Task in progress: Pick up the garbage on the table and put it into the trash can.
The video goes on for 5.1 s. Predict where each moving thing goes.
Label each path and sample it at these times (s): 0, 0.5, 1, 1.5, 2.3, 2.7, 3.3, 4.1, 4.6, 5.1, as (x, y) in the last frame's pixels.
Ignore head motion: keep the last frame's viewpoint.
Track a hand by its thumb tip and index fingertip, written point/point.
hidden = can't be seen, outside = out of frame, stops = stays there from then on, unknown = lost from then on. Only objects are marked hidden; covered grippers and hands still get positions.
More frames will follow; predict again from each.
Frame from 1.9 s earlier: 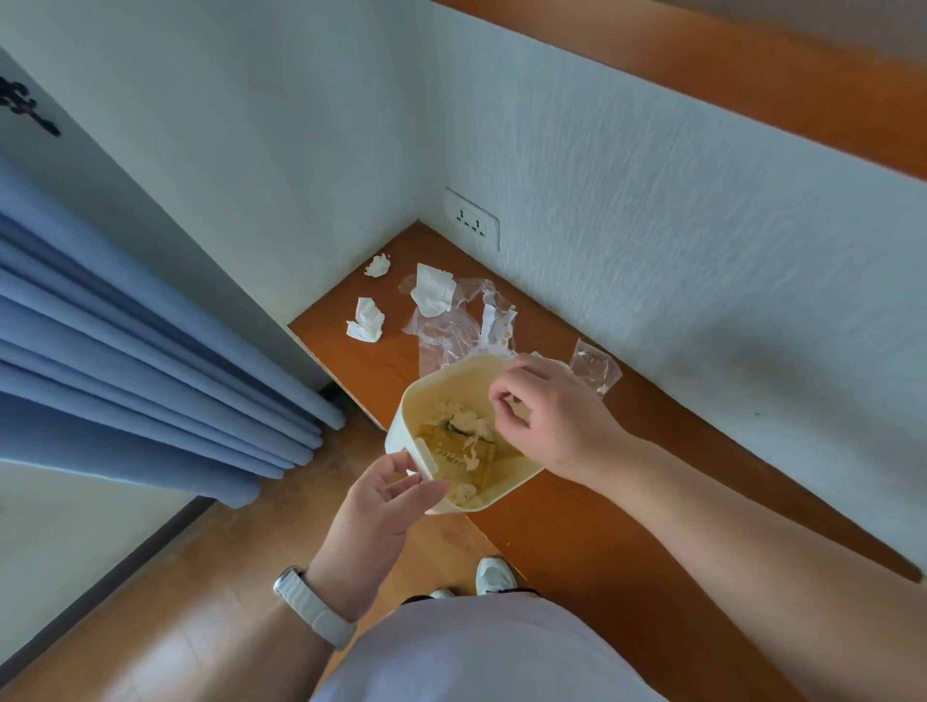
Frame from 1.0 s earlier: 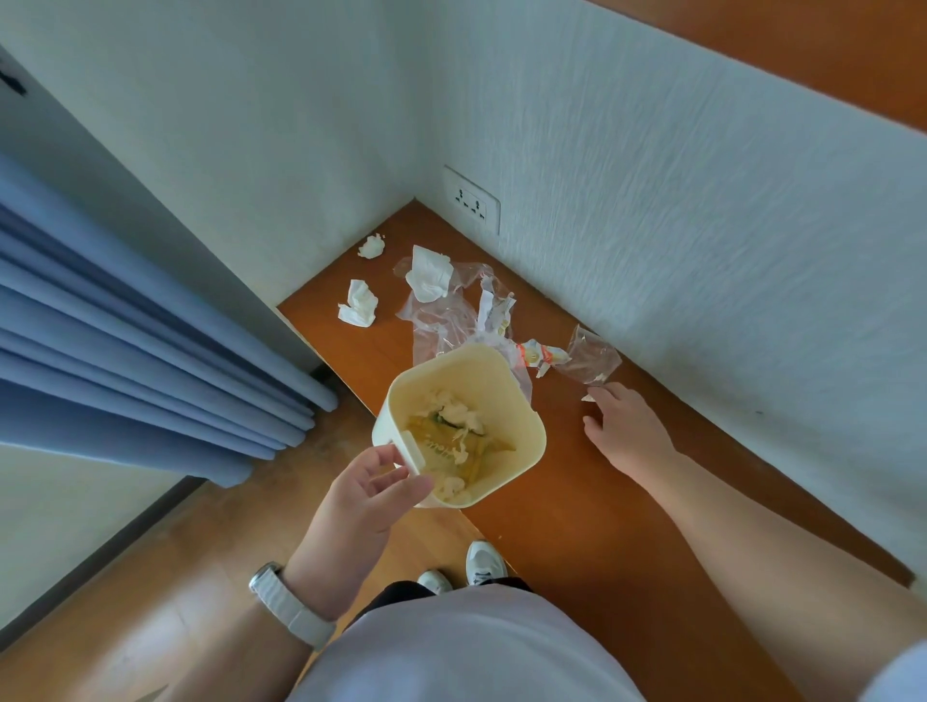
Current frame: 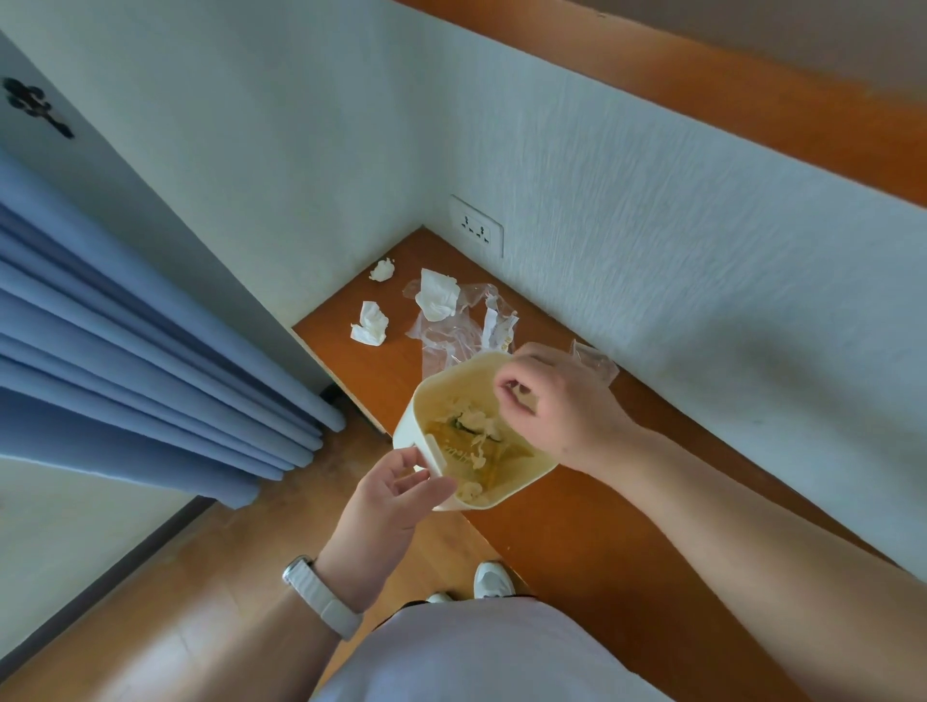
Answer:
small cream trash can: (472, 431) (476, 431) (475, 425) (486, 419) (461, 441) (441, 446) (385, 437) (354, 425) (321, 411) (333, 365)
small clear plastic wrapper: (594, 362) (582, 362) (574, 362) (573, 358) (460, 417) hidden hidden hidden hidden hidden
tiny white paper scrap: hidden hidden hidden hidden hidden hidden (482, 474) (482, 479) (343, 398) hidden
left hand: (452, 476)/(449, 458) (449, 478)/(447, 458) (449, 474)/(446, 456) (459, 466)/(453, 449) (444, 489)/(445, 467) (400, 498)/(405, 476) (349, 486)/(355, 465) (311, 470)/(327, 450) (288, 453)/(319, 434) (291, 404)/(316, 392)
right hand: (505, 392)/(506, 395) (516, 393)/(513, 367) (583, 389)/(581, 349) (584, 375)/(587, 372) (479, 433)/(474, 406) (503, 405)/(507, 365) (483, 477)/(484, 456) (482, 476)/(485, 474) (349, 401)/(353, 405) (456, 369)/(472, 332)

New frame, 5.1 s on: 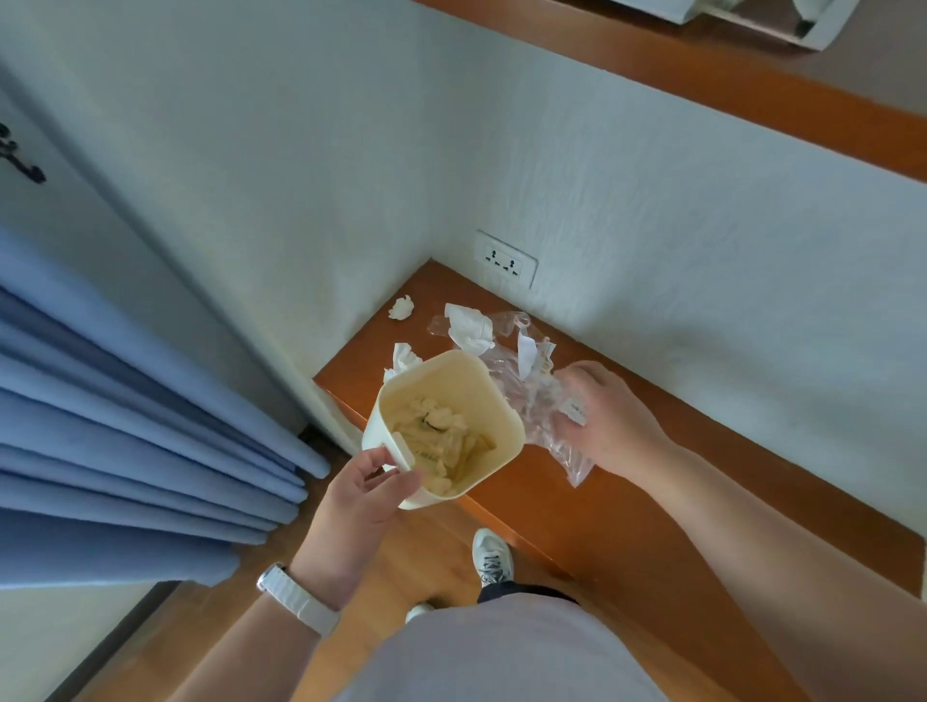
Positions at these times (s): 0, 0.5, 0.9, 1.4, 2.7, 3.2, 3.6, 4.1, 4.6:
small cream trash can: (445, 427) (454, 394) (457, 391) (454, 386) (450, 431) (459, 417) (483, 415) (541, 411) (501, 389)
clear plastic bag: (539, 408) (531, 406) (534, 388) (568, 356) (462, 420) (466, 429) (488, 440) (496, 422) (502, 406)
left hand: (421, 478)/(418, 456) (436, 439)/(433, 428) (443, 432)/(435, 422) (434, 422)/(427, 413) (458, 467)/(444, 447) (456, 464)/(448, 439) (470, 462)/(463, 439) (515, 464)/(501, 431) (486, 426)/(476, 415)
right hand: (550, 411)/(554, 372) (547, 423)/(536, 399) (560, 394)/(553, 391) (626, 362)/(616, 354) (496, 403)/(483, 400) (490, 405)/(465, 371) (502, 450)/(454, 414) (517, 458)/(481, 425) (535, 428)/(513, 368)

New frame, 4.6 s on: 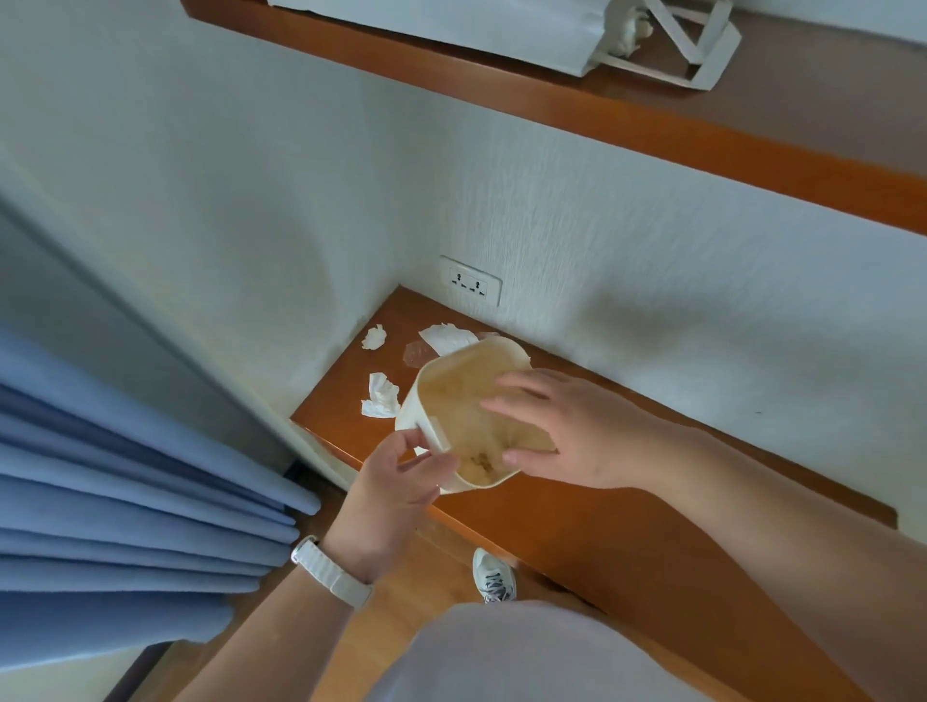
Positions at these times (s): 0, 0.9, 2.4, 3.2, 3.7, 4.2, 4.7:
small cream trash can: (471, 414) (470, 385) (449, 399) (451, 420) (452, 427) (462, 413) (484, 392)
clear plastic bag: (474, 431) (467, 394) (454, 404) (465, 432) (463, 433) (460, 434) (491, 416)
clear snack wrapper with red label: (501, 352) (501, 352) (539, 339) (462, 374) (440, 409) (464, 395) (478, 366)
left hand: (459, 453)/(450, 442) (444, 422)/(442, 413) (434, 427)/(421, 427) (432, 440)/(423, 431) (447, 465)/(440, 445) (455, 446)/(448, 437) (455, 426)/(449, 414)
right hand: (505, 451)/(480, 393) (568, 430)/(561, 402) (595, 343)/(594, 342) (517, 380)/(521, 383) (464, 437)/(452, 422) (481, 440)/(476, 397) (546, 426)/(546, 354)

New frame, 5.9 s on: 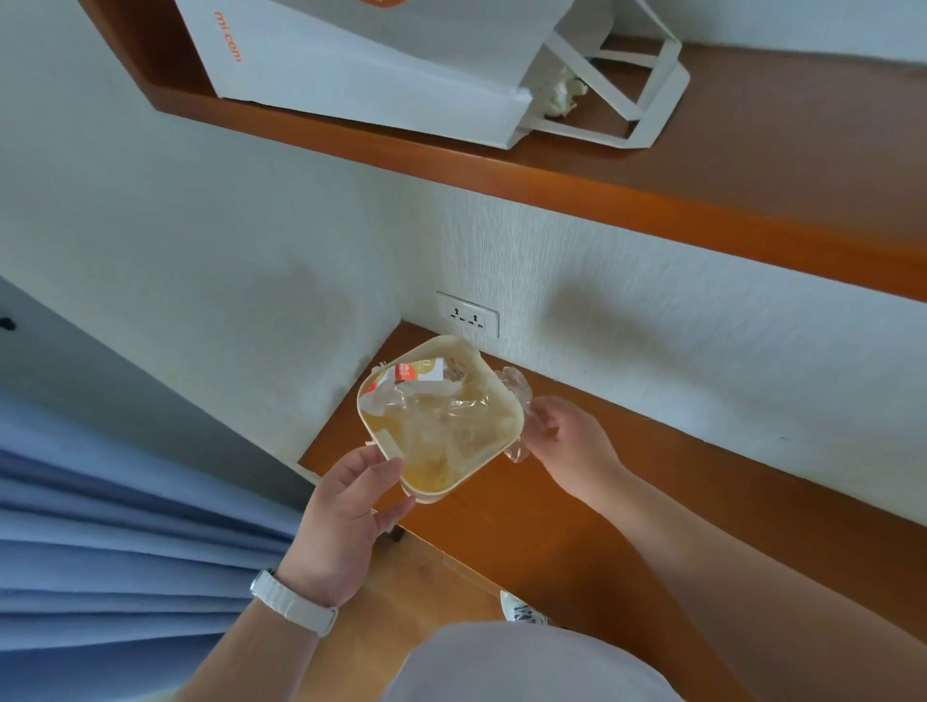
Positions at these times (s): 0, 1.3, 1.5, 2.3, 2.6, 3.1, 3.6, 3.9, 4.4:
small cream trash can: (439, 418) (441, 447) (431, 444) (426, 444) (415, 438) (411, 431) (427, 433) (412, 417) (393, 424)
clear snack wrapper with red label: (439, 388) (427, 447) (415, 449) (402, 442) (389, 435) (385, 430) (412, 405) (398, 387) (383, 429)
left hand: (392, 456)/(410, 451) (408, 475)/(415, 467) (404, 474)/(410, 471) (398, 474)/(403, 469) (385, 472)/(395, 464) (380, 467)/(390, 462) (385, 480)/(395, 465) (375, 461)/(387, 449) (374, 455)/(382, 449)
right hand: (515, 425)/(516, 417) (457, 472)/(439, 485) (453, 491)/(424, 469) (428, 456)/(391, 465) (403, 476)/(387, 468) (398, 464)/(394, 459) (405, 483)/(405, 489) (399, 460)/(389, 463) (403, 447)/(393, 425)

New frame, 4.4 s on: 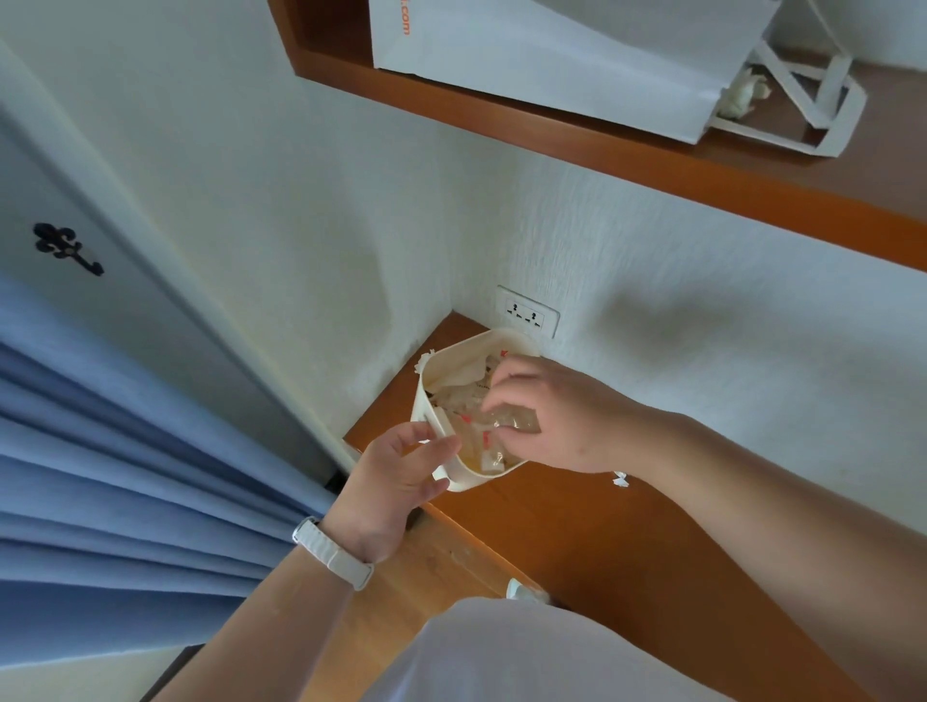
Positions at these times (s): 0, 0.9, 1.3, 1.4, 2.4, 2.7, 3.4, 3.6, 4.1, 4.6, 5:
small cream trash can: (474, 408) (525, 473) (538, 458) (531, 448) (524, 427) (527, 440) (541, 449) (542, 452) (526, 458) (467, 432) (440, 403)
clear snack wrapper with red label: (471, 411) (500, 462) (515, 447) (516, 451) (513, 427) (513, 440) (528, 451) (528, 454) (514, 460) (449, 431) (425, 406)
small twisted white paper scrap: (620, 479) (620, 479) (620, 479) (620, 479) (620, 479) (620, 479) (623, 473) (623, 451) (547, 416) hidden hidden
left hand: (456, 436)/(458, 432) (488, 512)/(487, 495) (507, 497)/(506, 486) (503, 481)/(502, 475) (489, 450)/(498, 448) (496, 469)/(503, 467) (512, 481)/(515, 477) (511, 483)/(516, 479) (502, 490)/(505, 486) (433, 461)/(438, 459) (407, 434)/(412, 434)
right hand: (491, 431)/(478, 409) (501, 525)/(504, 530) (529, 511)/(533, 509) (537, 504)/(540, 500) (632, 487)/(623, 453) (625, 490)/(616, 466) (627, 474)/(620, 468) (627, 456)/(624, 452) (558, 424)/(557, 421) (530, 395)/(521, 374) (530, 422)/(520, 388)

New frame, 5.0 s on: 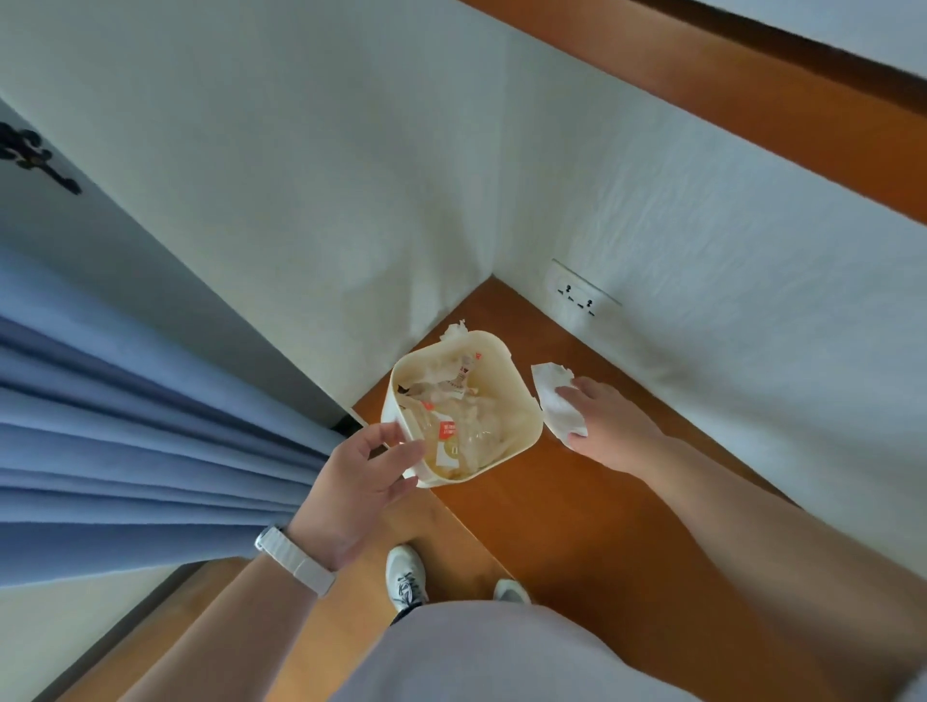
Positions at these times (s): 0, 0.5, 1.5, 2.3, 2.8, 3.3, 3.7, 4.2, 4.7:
small cream trash can: (462, 408) (456, 396) (421, 414) (367, 427) (347, 437) (339, 434) (366, 428) (357, 419) (404, 395)
clear snack wrapper with red label: (443, 410) (438, 396) (404, 421) (343, 441) (326, 452) (319, 449) (352, 435) (345, 429) (384, 406)
flat white tissue: (558, 400) (554, 408) (446, 368) (380, 401) (359, 411) (354, 405) (381, 411) (372, 409) (427, 382)
crumpled white tissue: (449, 411) (449, 411) (449, 411) (449, 411) (445, 412) (450, 383) (367, 370) (382, 373) (408, 355)
left hand: (418, 442)/(425, 439) (416, 429)/(422, 423) (392, 444)/(404, 431) (324, 467)/(335, 464) (310, 483)/(319, 479) (299, 477)/(310, 471) (331, 457)/(338, 454) (324, 450)/(339, 445) (368, 422)/(379, 418)
right hand: (563, 430)/(558, 387) (557, 421)/(554, 410) (455, 391)/(461, 395) (474, 399)/(469, 375) (448, 425)/(436, 404) (448, 393)/(448, 381) (379, 385)/(380, 379) (393, 403)/(388, 400) (511, 390)/(511, 362)

